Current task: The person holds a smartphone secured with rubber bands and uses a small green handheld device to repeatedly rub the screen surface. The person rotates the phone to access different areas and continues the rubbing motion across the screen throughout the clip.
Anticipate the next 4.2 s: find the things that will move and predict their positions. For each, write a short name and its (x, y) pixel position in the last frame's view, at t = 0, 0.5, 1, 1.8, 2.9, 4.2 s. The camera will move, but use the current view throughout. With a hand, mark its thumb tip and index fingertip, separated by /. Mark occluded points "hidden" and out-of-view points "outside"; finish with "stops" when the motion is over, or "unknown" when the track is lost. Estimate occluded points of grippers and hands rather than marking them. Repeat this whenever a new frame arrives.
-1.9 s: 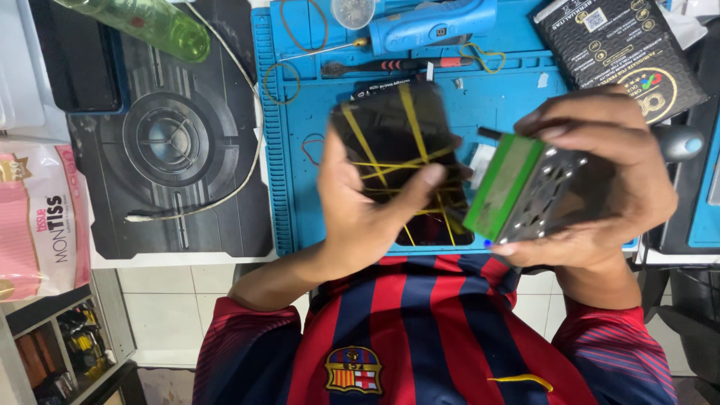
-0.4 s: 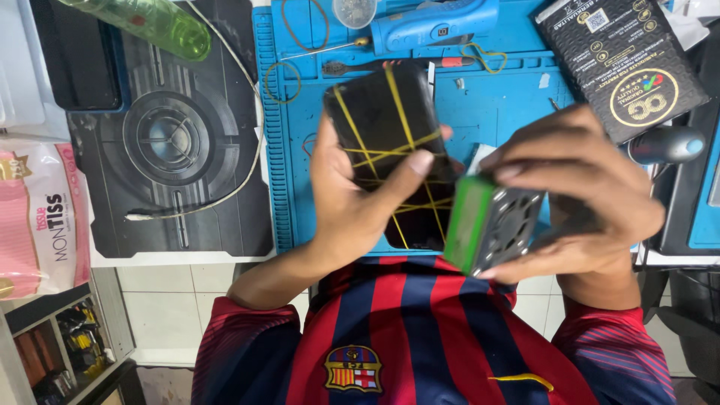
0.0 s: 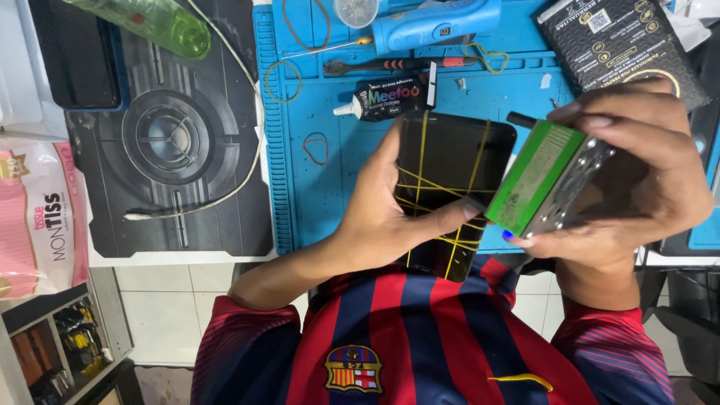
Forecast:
black smartphone wrapped in yellow rubber bands: (447, 196) (440, 193) (421, 178) (440, 194) (434, 186) (432, 187)
small green device with fan: (548, 182) (518, 206) (498, 225) (538, 192) (530, 206) (554, 202)
left hand: (472, 210)/(449, 136) (469, 207)/(448, 131) (449, 179)/(427, 111) (462, 198)/(453, 130) (458, 185)/(450, 115) (461, 183)/(452, 119)
right hand: (496, 238)/(586, 124) (482, 244)/(555, 141) (474, 267)/(520, 167) (498, 237)/(569, 133) (491, 246)/(552, 136) (521, 250)/(595, 137)

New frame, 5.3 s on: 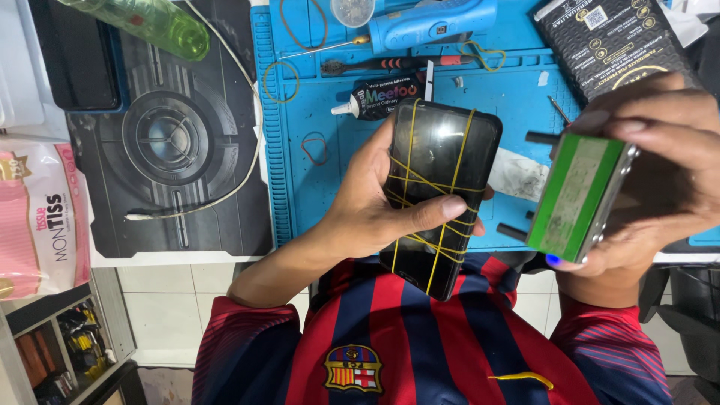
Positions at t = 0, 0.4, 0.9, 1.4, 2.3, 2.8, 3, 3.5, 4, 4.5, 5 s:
black smartphone wrapped in yellow rubber bands: (439, 197) (436, 199) (438, 205) (439, 199) (433, 189) (436, 194) (429, 186) (435, 190) (439, 197) (436, 191) (434, 147)
small green device with fan: (578, 198) (575, 270) (600, 274) (630, 201) (533, 261) (573, 201) (524, 266) (534, 241) (577, 201) (552, 219) (560, 102)
left hand: (460, 208)/(457, 133) (455, 213)/(455, 134) (455, 223)/(459, 146) (461, 216)/(456, 146) (458, 195)/(443, 133) (461, 199)/(447, 133) (454, 189)/(439, 126) (463, 198)/(446, 132) (463, 208)/(460, 134) (453, 202)/(441, 122) (441, 167)/(416, 82)
right hand: (551, 263)/(629, 126) (609, 319)/(594, 197) (641, 310)/(622, 199) (610, 198)/(654, 135) (540, 314)/(553, 202) (539, 252)/(602, 139) (542, 303)/(544, 200) (533, 293)/(563, 178) (539, 269)/(598, 132) (524, 268)/(580, 146) (562, 167)/(583, 49)

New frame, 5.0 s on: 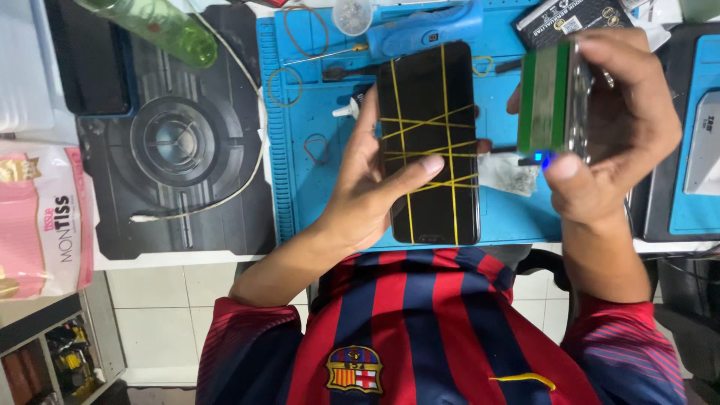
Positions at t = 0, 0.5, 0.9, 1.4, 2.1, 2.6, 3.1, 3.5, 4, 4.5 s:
black smartphone wrapped in yellow rubber bands: (431, 146) (420, 125) (416, 129) (409, 136) (422, 143) (422, 141) (425, 142) (434, 144) (431, 147) (429, 149)
small green device with fan: (552, 101) (477, 110) (476, 130) (543, 150) (574, 161) (513, 212) (508, 216) (535, 185) (565, 147) (537, 154)
left hand: (437, 166)/(412, 83) (426, 130)/(402, 61) (432, 144)/(397, 67) (435, 153)/(401, 67) (433, 158)/(400, 64) (432, 159)/(384, 66) (420, 162)/(389, 67) (424, 171)/(398, 70) (409, 183)/(406, 68) (411, 176)/(396, 71)
right hand: (555, 164)/(574, 50) (475, 153)/(480, 48) (481, 177)/(476, 88) (480, 211)/(549, 80) (569, 170)/(556, 132) (534, 188)/(513, 154) (541, 201)/(521, 153) (551, 188)/(540, 145) (536, 187)/(585, 129) (513, 171)/(564, 144)

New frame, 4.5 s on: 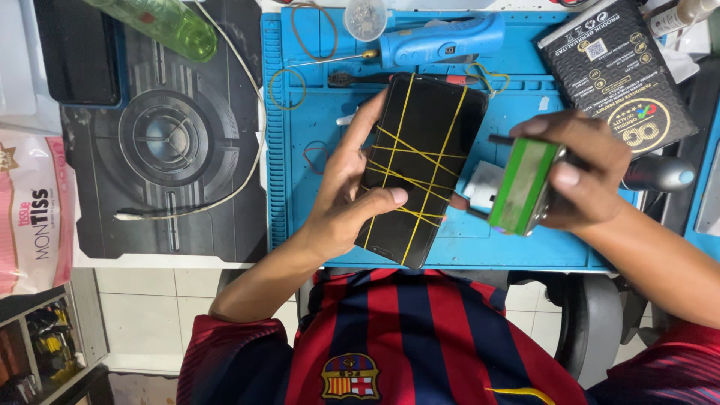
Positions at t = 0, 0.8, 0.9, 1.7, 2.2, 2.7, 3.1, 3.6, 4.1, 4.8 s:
small green device with fan: (525, 186) (492, 245) (520, 185) (474, 252) (476, 254) (475, 262) (484, 243) (486, 241) (492, 230) (484, 241)
right hand: (501, 199)/(552, 180) (504, 232)/(509, 228) (516, 200)/(524, 194) (487, 238)/(485, 236) (480, 237)/(488, 238) (482, 242)/(492, 248) (494, 229)/(498, 230) (499, 228)/(498, 216) (503, 219)/(506, 219) (491, 225)/(493, 229)

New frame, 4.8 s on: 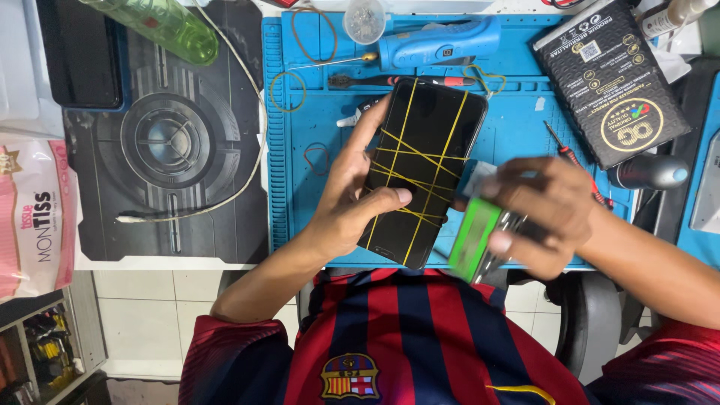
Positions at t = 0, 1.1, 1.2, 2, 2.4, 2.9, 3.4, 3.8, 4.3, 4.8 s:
small green device with fan: (481, 241) (512, 194) (515, 189) (489, 228) (474, 258) (473, 252) (471, 254) (471, 243) (472, 250) (469, 253)
right hand: (489, 225)/(491, 229) (509, 211)/(514, 207) (506, 207)/(516, 200) (488, 221)/(498, 219) (491, 241)/(490, 245) (488, 231)/(489, 233) (484, 232)/(484, 234) (483, 223)/(486, 223) (487, 227)/(488, 229) (484, 232)/(485, 235)

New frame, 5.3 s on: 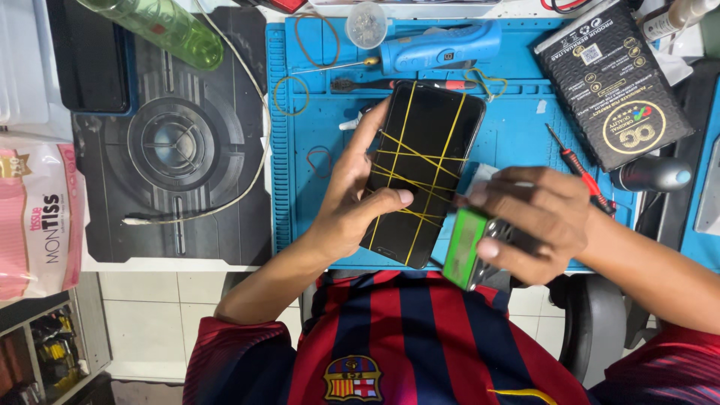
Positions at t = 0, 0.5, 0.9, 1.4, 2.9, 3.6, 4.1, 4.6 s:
small green device with fan: (472, 249) (476, 250) (471, 252) (478, 250) (499, 218) (503, 210) (507, 231) (491, 257)
left hand: (406, 199)/(393, 100) (405, 199)/(392, 100) (405, 199)/(393, 98) (406, 198)/(392, 97) (408, 201)/(396, 100) (408, 199)/(396, 101) (406, 200)/(410, 102) (403, 197)/(421, 102)
right hand: (487, 228)/(486, 231) (486, 234)/(488, 233) (485, 236)/(481, 234) (488, 232)/(491, 228) (496, 222)/(512, 205) (491, 208)/(520, 192) (492, 212)/(519, 208) (499, 239)/(512, 233)

